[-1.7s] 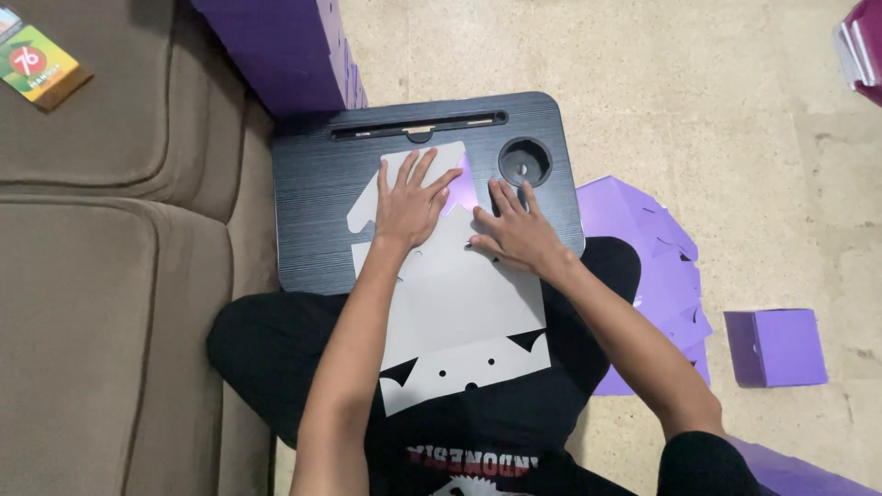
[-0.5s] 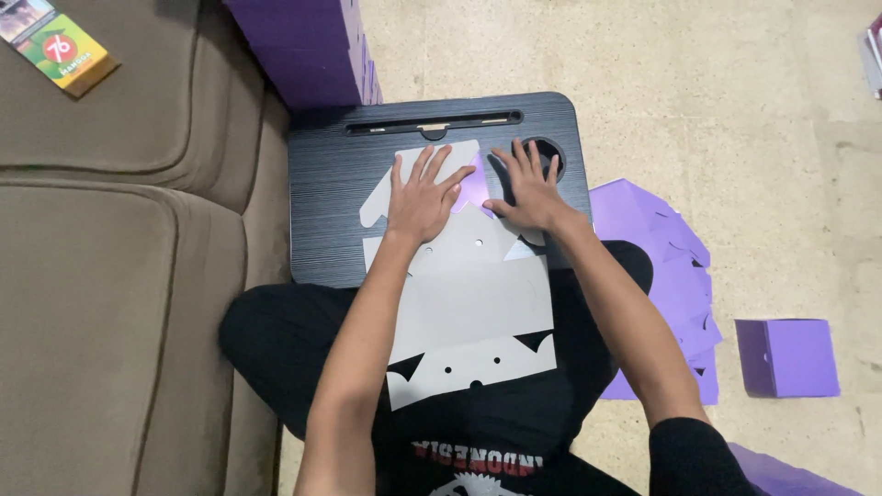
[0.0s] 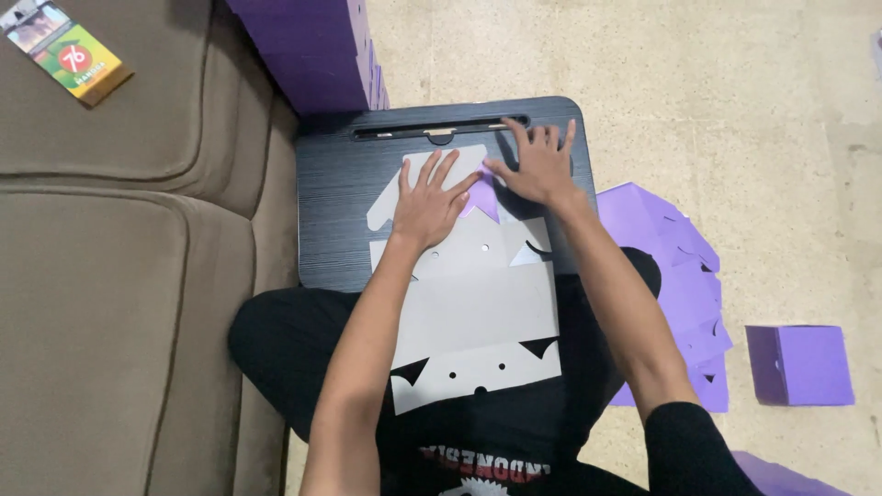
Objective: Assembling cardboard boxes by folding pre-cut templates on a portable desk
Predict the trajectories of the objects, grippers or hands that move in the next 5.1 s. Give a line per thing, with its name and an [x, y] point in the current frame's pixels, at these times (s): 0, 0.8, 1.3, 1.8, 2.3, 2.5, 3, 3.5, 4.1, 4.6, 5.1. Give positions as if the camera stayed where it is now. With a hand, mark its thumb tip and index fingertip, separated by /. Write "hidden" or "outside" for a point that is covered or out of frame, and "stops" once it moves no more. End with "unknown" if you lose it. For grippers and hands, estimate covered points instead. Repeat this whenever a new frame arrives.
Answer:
left hand: [469, 194]/[481, 176] [466, 190]/[482, 172] [468, 192]/[481, 173] [441, 169]/[449, 151] [434, 181]/[428, 156] [398, 192]/[371, 178] [418, 197]/[426, 185] [418, 196]/[417, 176] [427, 235]/[416, 180] [419, 189]/[419, 181] [423, 213]/[420, 176]
right hand: [488, 166]/[505, 120] [489, 208]/[509, 146] [495, 228]/[509, 163] [430, 252]/[429, 229] [440, 230]/[441, 202] [439, 226]/[439, 197] [440, 226]/[446, 187] [439, 231]/[440, 207] stops

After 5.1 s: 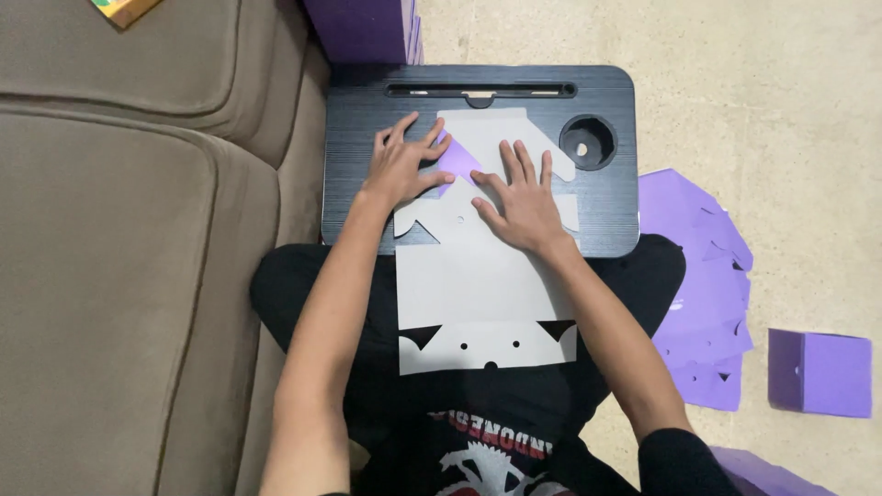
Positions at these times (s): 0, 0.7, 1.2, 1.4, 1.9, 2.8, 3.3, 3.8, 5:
white and purple cardboard box template: [487, 241] [486, 240] [483, 241] [484, 242] [486, 239] [491, 219] [494, 221] [486, 221] [484, 223]
left hand: [453, 180]/[453, 140] [448, 159]/[453, 143] [453, 188]/[452, 142] [454, 197]/[451, 143] [474, 166]/[437, 147] [407, 156]/[417, 162] [494, 209]/[501, 204] [497, 228]/[516, 199] [492, 212]/[509, 196]
right hand: [472, 200]/[474, 175] [471, 198]/[474, 172] [474, 198]/[477, 172] [492, 184]/[503, 157] [518, 173]/[556, 131] [565, 177]/[558, 178] [559, 192]/[541, 192] [527, 164]/[511, 158] [439, 148]/[451, 76]

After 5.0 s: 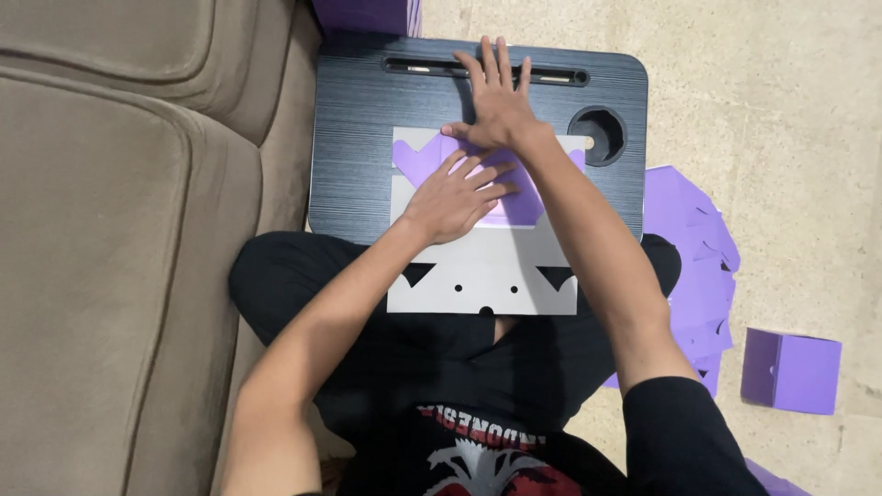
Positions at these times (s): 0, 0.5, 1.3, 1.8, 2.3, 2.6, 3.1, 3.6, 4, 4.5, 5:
white and purple cardboard box template: [485, 215] [485, 215] [486, 216] [484, 216] [485, 215] [486, 217] [487, 216] [490, 201] [489, 185] stops
left hand: [495, 204]/[514, 188] [496, 200]/[517, 186] [492, 197]/[490, 153] [489, 195]/[476, 134] [493, 194]/[471, 138] [496, 200]/[476, 140] [501, 231]/[476, 145] [519, 107]/[505, 49] [526, 210]/[538, 174] [530, 204]/[537, 173] [510, 171]/[514, 137]
right hand: [441, 132]/[458, 51] [491, 134]/[509, 63] [529, 138]/[539, 77] [472, 128]/[513, 60] [526, 137]/[568, 84] [544, 142]/[581, 91] [559, 217]/[599, 177] [554, 227]/[591, 171] [555, 226]/[588, 169] [575, 203]/[588, 171] [536, 192]/[534, 158]

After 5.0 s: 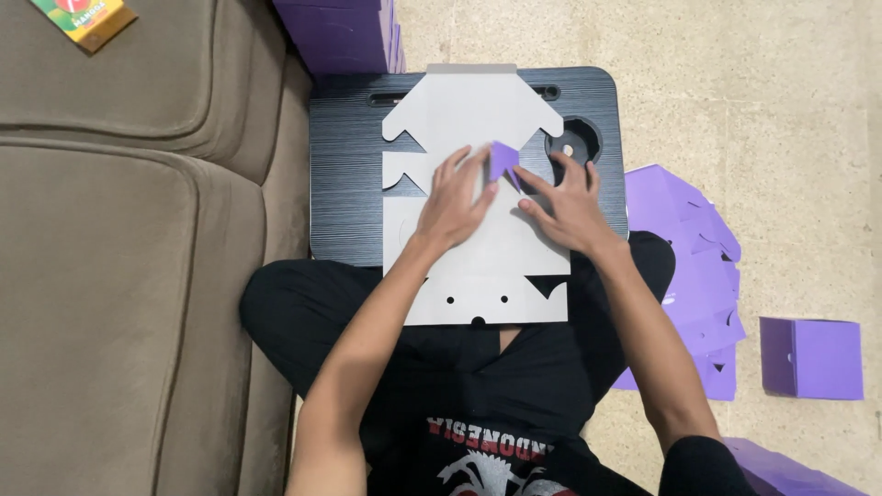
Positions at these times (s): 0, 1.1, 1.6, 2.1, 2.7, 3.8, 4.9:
left hand: [491, 183]/[492, 152] [507, 213]/[501, 164] [509, 210]/[499, 159] [510, 210]/[500, 159] [511, 208]/[501, 163] [509, 210]/[500, 159] [453, 182]/[435, 134]
right hand: [519, 201]/[514, 170] [510, 140]/[551, 84] [509, 156]/[544, 84] [514, 185]/[514, 132] [499, 223]/[514, 192] [516, 159]/[544, 104] [460, 230]/[464, 217]

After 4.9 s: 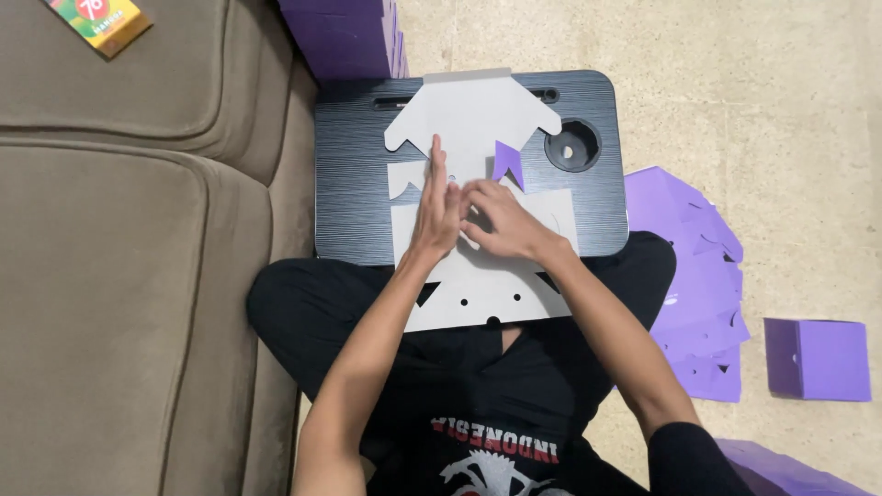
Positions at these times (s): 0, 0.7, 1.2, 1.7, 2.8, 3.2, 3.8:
left hand: [453, 182]/[435, 137] [475, 190]/[472, 165] [419, 196]/[384, 170] [427, 191]/[452, 168] [442, 194]/[442, 171] [449, 176]/[441, 169] [444, 195]/[442, 168]
right hand: [461, 231]/[465, 218] [464, 200]/[473, 154] [457, 198]/[472, 153] [458, 199]/[477, 148] [461, 197]/[470, 165] stops

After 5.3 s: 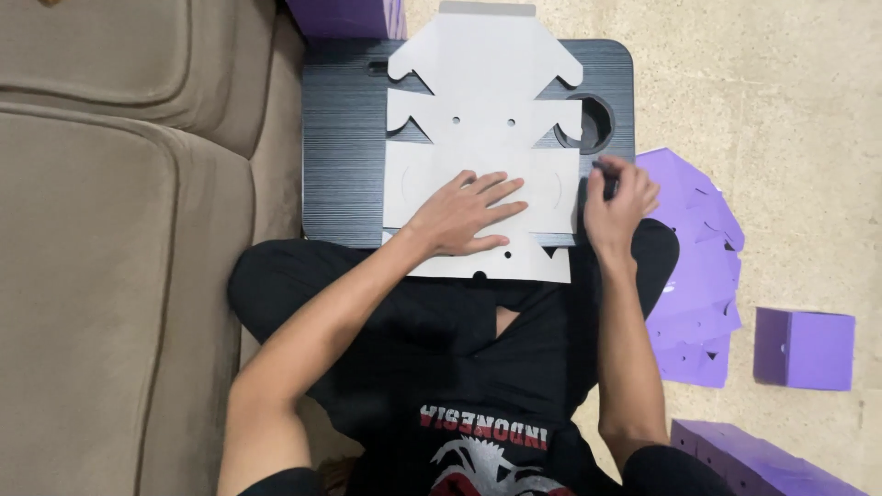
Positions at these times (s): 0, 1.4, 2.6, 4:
left hand: [510, 240]/[524, 206] [510, 222]/[517, 170] [507, 205]/[519, 163] [503, 206]/[517, 166]
right hand: [590, 173]/[601, 165] [513, 223]/[513, 210] [524, 174]/[559, 114] [508, 248]/[526, 208]

